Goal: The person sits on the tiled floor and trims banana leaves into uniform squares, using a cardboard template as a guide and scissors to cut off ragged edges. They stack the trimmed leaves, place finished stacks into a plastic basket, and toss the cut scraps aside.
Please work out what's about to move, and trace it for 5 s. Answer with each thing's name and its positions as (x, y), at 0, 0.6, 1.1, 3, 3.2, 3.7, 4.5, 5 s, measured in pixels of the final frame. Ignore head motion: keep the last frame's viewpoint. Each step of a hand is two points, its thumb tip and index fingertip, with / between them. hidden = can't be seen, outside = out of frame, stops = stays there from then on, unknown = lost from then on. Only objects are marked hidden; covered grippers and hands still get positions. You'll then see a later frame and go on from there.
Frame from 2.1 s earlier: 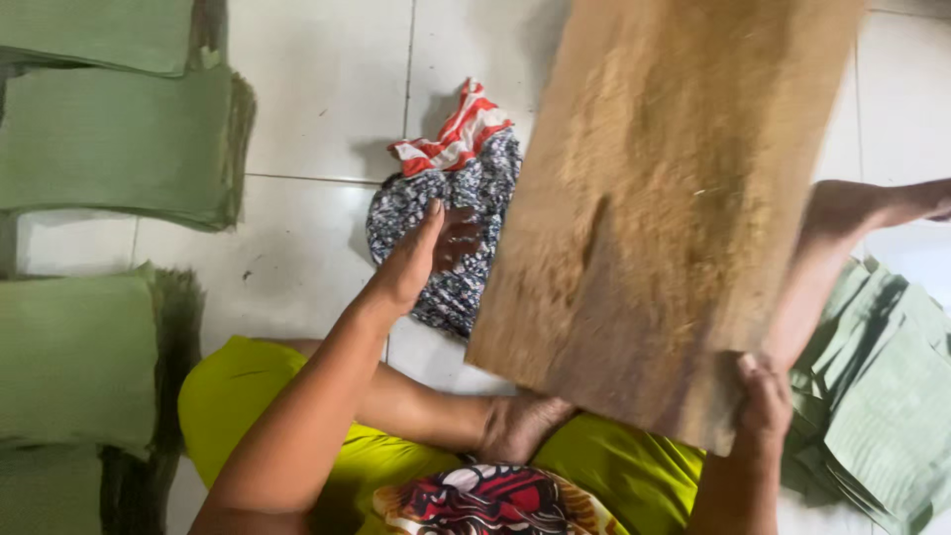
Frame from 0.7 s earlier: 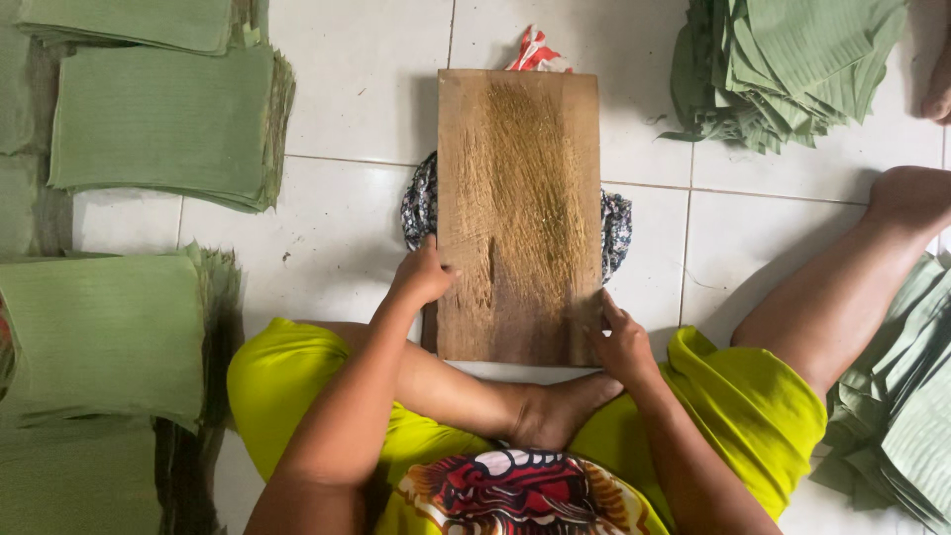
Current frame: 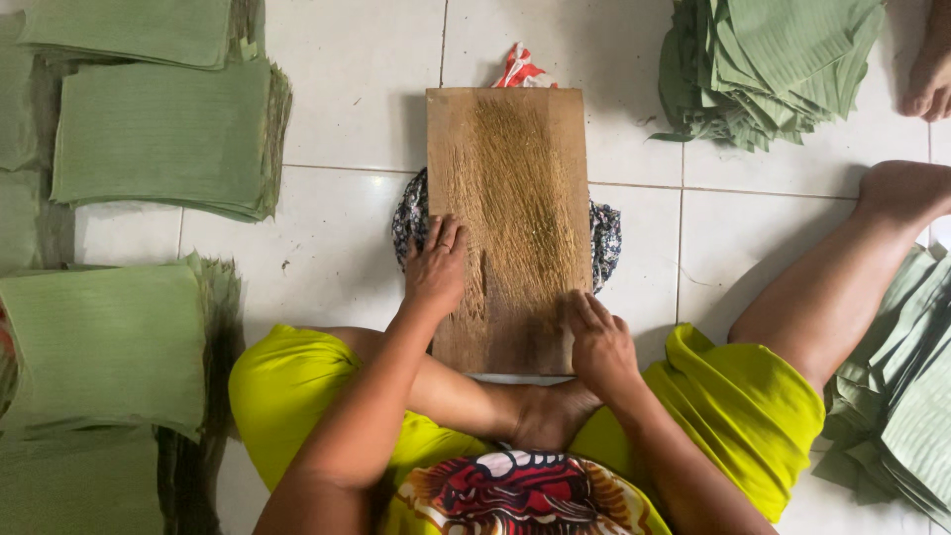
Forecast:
yellowish cardboard template: hidden hidden hidden outside outside outside (434, 197) (494, 234)
red utility knife: hidden hidden hidden outside outside outside (350, 239) (510, 304)
left hand: (448, 259)/(461, 220) (451, 259)/(465, 224) (454, 248)/(468, 225) outside outside outside (376, 211)/(365, 221) (510, 290)/(523, 269)
right hand: (587, 332)/(577, 296) (644, 293)/(639, 267) (776, 217)/(769, 193) unknown

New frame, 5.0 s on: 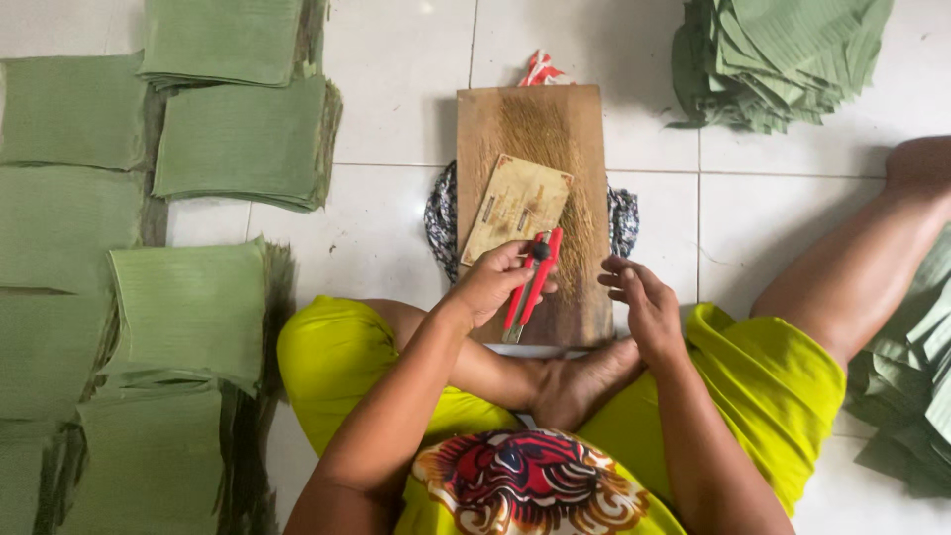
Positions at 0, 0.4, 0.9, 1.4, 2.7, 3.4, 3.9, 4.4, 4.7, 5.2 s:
red utility knife: (532, 282) (574, 289) (550, 244) (611, 276) (601, 277) (573, 289) (567, 277) (565, 282) stops
left hand: (532, 269)/(544, 250) (546, 239)/(595, 271) (550, 258)/(560, 269) (588, 321)/(572, 306) (580, 325)/(568, 315) (554, 289)/(567, 313) (539, 301)/(550, 325) (536, 303)/(548, 320) (534, 306)/(545, 307) (546, 317)/(547, 311)
right hand: (628, 270)/(611, 259) (635, 266)/(623, 266) (589, 279)/(589, 274) (623, 266)/(598, 256) (617, 269)/(589, 262) (584, 281)/(582, 260) (566, 287)/(576, 275) (566, 301)/(575, 281) (558, 309)/(563, 292) (562, 298)/(575, 304)

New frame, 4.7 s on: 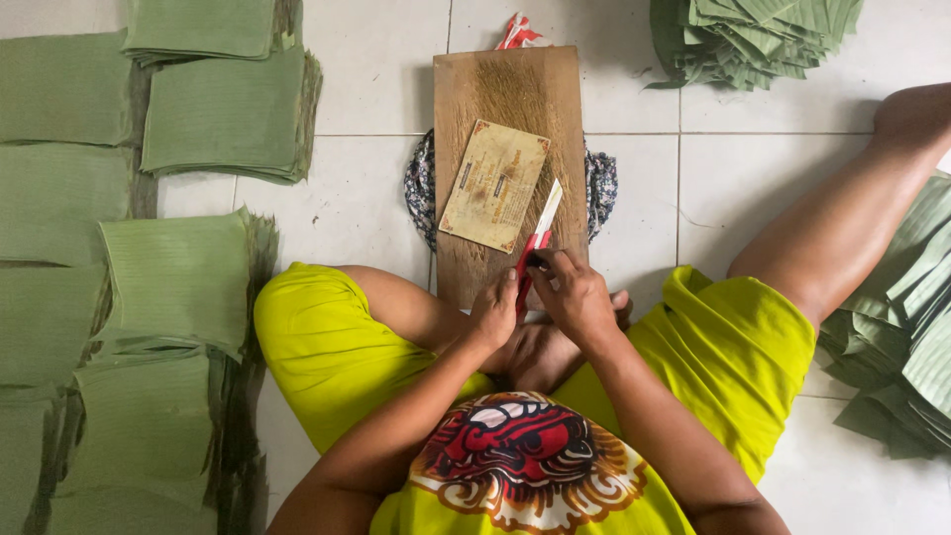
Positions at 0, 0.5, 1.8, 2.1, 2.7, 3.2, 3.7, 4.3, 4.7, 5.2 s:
red utility knife: (536, 250) (542, 251) (537, 257) (541, 253) (543, 249) (546, 256) (525, 254) (536, 257) (539, 257) (567, 247)
left hand: (512, 272)/(525, 275) (523, 282)/(526, 277) (527, 288)/(518, 283) (526, 284)/(519, 282) (525, 278)/(518, 282) (536, 287)/(523, 287) (512, 273)/(524, 279) (523, 292)/(511, 287) (529, 298)/(517, 275) (542, 298)/(539, 268)
right hand: (533, 273)/(538, 256) (541, 265)/(556, 271) (545, 257)/(534, 266) (541, 272)/(559, 263) (541, 272)/(558, 262) (552, 265)/(553, 263) (547, 263)/(555, 261) (533, 274)/(545, 263) (546, 266)/(542, 265) (552, 256)/(539, 262)

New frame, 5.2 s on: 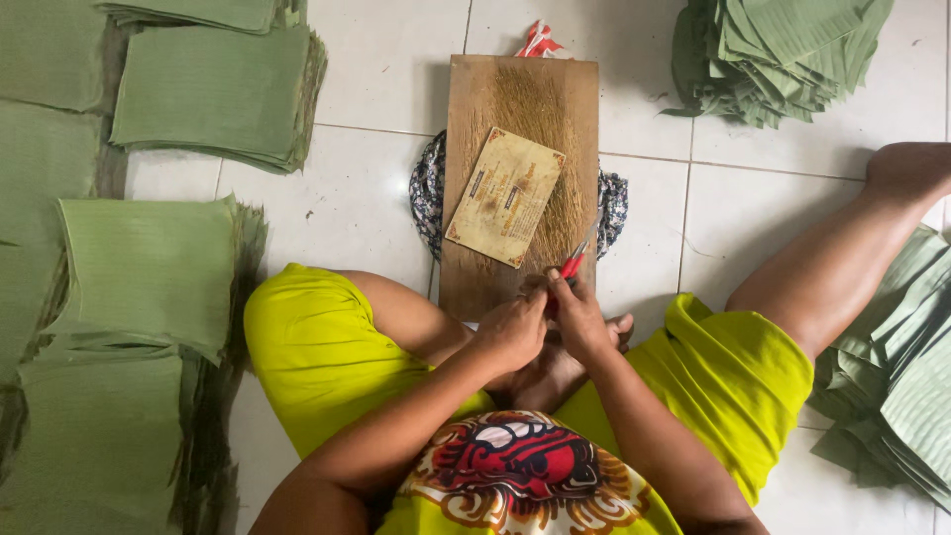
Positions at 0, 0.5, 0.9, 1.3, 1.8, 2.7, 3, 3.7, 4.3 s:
wooden cutting board: (520, 189) (520, 189) (520, 189) (520, 189) (520, 189) (528, 261) (529, 264) (521, 263) (521, 263)
yellowish cardboard template: (505, 196) (505, 196) (505, 196) (505, 196) (505, 196) (505, 196) (505, 196) (500, 288) (498, 292)
red utility knife: (572, 265) (672, 225) stops
left hand: (544, 314)/(542, 283) (509, 289)/(500, 293) (503, 332)/(503, 333) (521, 346)/(514, 327) (429, 276)/(404, 257) (461, 371)/(445, 332) (489, 304)/(476, 273) (477, 301)/(464, 267) (459, 250)/(451, 220)
right hand: (556, 272)/(540, 276) (658, 228)/(696, 208) (542, 288)/(555, 285) (532, 332)/(547, 324) (498, 320)/(499, 298) (561, 373)/(568, 348) (587, 300)/(595, 281) (507, 312)/(514, 274) (820, 342)/(849, 325)

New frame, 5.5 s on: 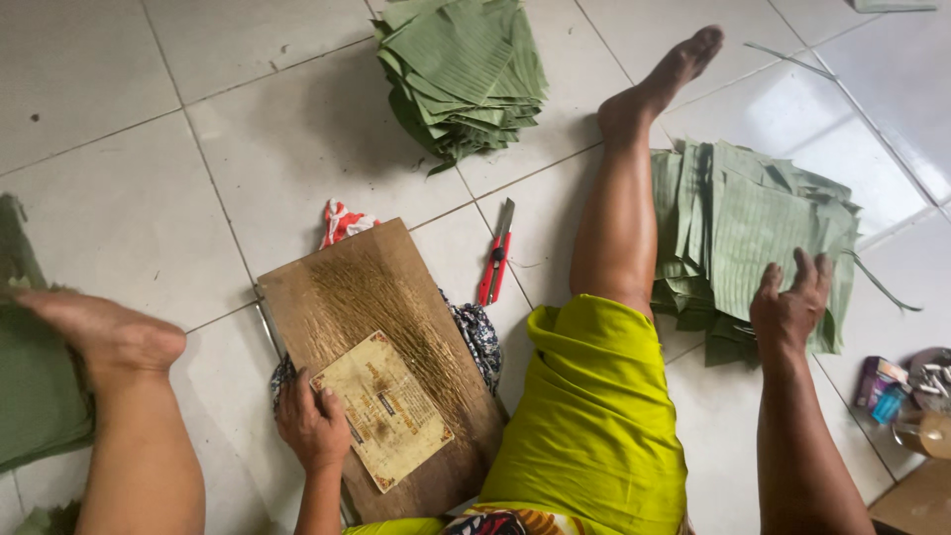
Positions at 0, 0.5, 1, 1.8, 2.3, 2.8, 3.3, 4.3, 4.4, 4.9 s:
yellowish cardboard template: (382, 410) (382, 410) (382, 410) (411, 438) (410, 445) stops
bunch of untrimmed banana leaves: (464, 62) (464, 62) (468, 58) (501, 15) (487, 132) (398, 345) (407, 354) (422, 352) (412, 324) (372, 314)
left hand: (329, 390)/(305, 368) (339, 394)/(313, 372) (345, 397)/(323, 376) (412, 396)/(399, 367) (416, 218)/(431, 205) (347, 335)/(372, 311) (387, 385)/(372, 356) (384, 385)/(384, 360) (370, 365)/(370, 354) (342, 361)/(326, 345)
right hand: (775, 266)/(802, 250) (464, 170)/(479, 96) (463, 125)/(470, 81) (517, 35)/(527, 29) (543, 160)/(548, 105) (481, 294)/(487, 251) (452, 329)/(450, 312) (468, 346)/(451, 306) (473, 322)/(466, 290) (450, 324)/(444, 313)

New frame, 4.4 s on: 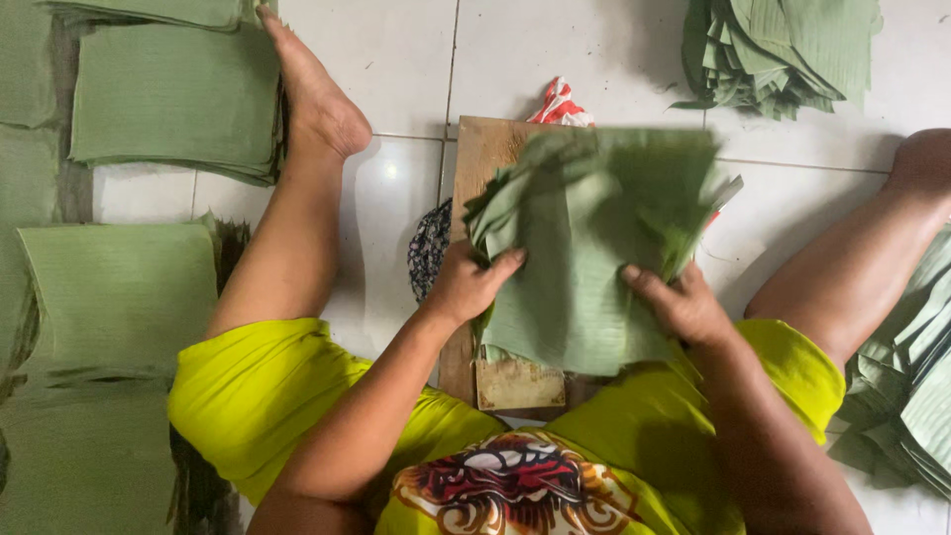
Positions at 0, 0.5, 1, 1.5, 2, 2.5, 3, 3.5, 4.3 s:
bunch of untrimmed banana leaves: (587, 245) (552, 213) (516, 217) (510, 223) (517, 222) (536, 251) (539, 224) (548, 262) (569, 255)
left hand: (517, 258)/(517, 248) (498, 240)/(482, 216) (448, 220)/(458, 207) (457, 232)/(457, 214) (471, 228)/(458, 216) (489, 240)/(495, 212) (451, 232)/(486, 222) (472, 302)/(473, 208) (500, 262)/(500, 220)
right hand: (638, 278)/(637, 242) (606, 265)/(596, 251) (568, 214)/(565, 205) (538, 218)/(549, 175) (565, 203)/(591, 169) (587, 235)/(574, 195) (572, 228)/(571, 224) (621, 288)/(608, 217) (591, 272)/(575, 233)

